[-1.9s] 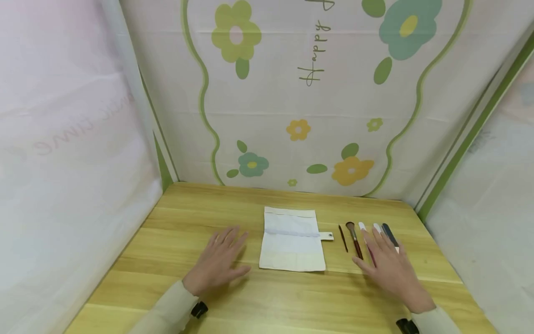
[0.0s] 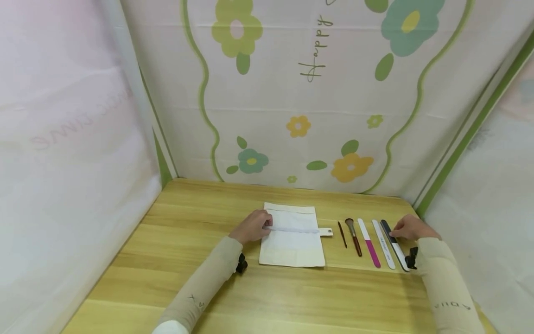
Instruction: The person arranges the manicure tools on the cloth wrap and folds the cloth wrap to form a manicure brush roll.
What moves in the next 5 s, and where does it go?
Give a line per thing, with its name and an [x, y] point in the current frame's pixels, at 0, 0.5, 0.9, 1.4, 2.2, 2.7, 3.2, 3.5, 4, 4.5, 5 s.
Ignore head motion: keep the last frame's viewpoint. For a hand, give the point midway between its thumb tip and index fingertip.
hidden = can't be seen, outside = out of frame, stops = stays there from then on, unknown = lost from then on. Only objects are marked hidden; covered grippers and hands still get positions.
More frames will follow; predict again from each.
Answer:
dark gray and white nail buffer: [395, 244] [393, 243] [394, 239] [367, 219] [288, 199] [276, 195] [276, 205] [275, 210] [273, 220] [273, 220] [272, 224]
left hand: [269, 231] [268, 232] [269, 230] [271, 227] [271, 226] [271, 225] [272, 227] [272, 226] [270, 228] [266, 251] [265, 251]
right hand: [396, 237] [398, 238] [398, 233] [371, 213] [287, 192] [278, 187] [279, 199] [278, 205] [276, 213] [276, 214] [275, 219]

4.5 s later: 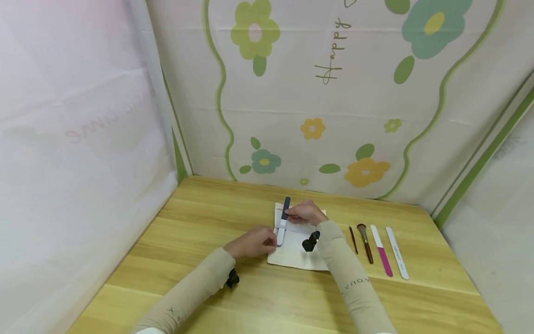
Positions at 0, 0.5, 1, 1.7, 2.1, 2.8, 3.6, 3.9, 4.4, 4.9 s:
dark gray and white nail buffer: [284, 221] [283, 225] [282, 229] [281, 231] [281, 234] stops
white nail file: [397, 252] [397, 252] [397, 252] [397, 252] [397, 252] [397, 252] [397, 252] [397, 252] [397, 251] [389, 236]
left hand: [275, 251] [275, 251] [275, 251] [274, 251] [275, 251] [279, 240] [291, 234] stops
right hand: [286, 215] [285, 220] [288, 215] [284, 214] [284, 218] [329, 217] [401, 243] [400, 252] [400, 254] [393, 237]

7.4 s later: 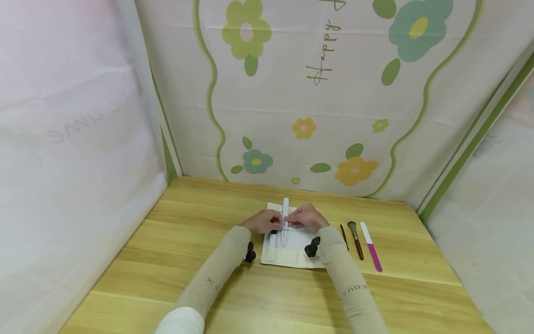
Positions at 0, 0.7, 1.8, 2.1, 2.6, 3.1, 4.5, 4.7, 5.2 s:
white nail file: [285, 222] [285, 226] [285, 230] [285, 231] stops
pink and white nail file: [371, 246] [371, 246] [371, 246] [371, 246] [371, 246] [371, 246] [371, 244] [370, 242] [359, 221]
right hand: [287, 221] [288, 216] [288, 222] [288, 224] [290, 224] [337, 218] [373, 238] [372, 235] [358, 211]

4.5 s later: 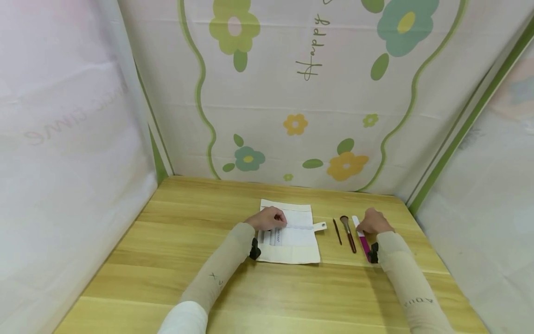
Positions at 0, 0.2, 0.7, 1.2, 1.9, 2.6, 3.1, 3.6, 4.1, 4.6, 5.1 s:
pink and white nail file: [363, 238] [362, 236] [351, 216] [313, 200] [292, 199] [288, 212] [287, 225] [287, 227] [288, 232] stops
right hand: [365, 232] [364, 230] [350, 207] [312, 191] [295, 190] [291, 204] [288, 219] [289, 210] [290, 215] [315, 213] [344, 223]

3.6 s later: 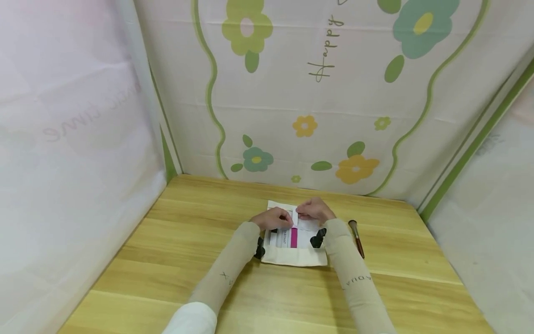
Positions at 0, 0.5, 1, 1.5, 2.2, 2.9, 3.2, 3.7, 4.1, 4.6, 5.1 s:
thin dark red brush: [346, 236] [346, 236] [346, 236] [346, 236] [345, 236] [344, 229] [336, 222] [313, 215] [306, 214] [304, 223] [303, 229]
left hand: [291, 227] [292, 227] [292, 228] [292, 229] [292, 228] [297, 230] [301, 232] stops
right hand: [297, 212] [297, 217] [323, 216] [353, 227] [346, 233] [347, 224] [337, 219] [312, 211] [307, 208] [304, 217] [304, 224]

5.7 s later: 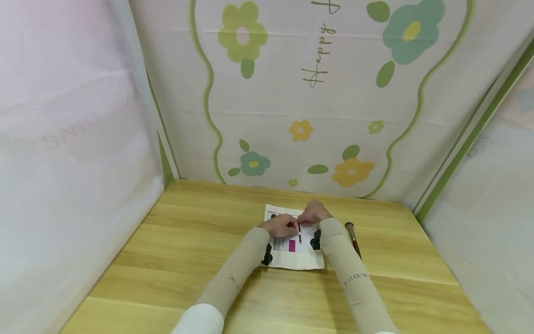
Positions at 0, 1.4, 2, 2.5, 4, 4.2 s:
fluffy brush with red-brown handle: [355, 240] [355, 240] [355, 240] [348, 230] [307, 214] [307, 216]
right hand: [303, 224] [350, 226] [358, 237] [351, 226] [309, 210] [309, 213]

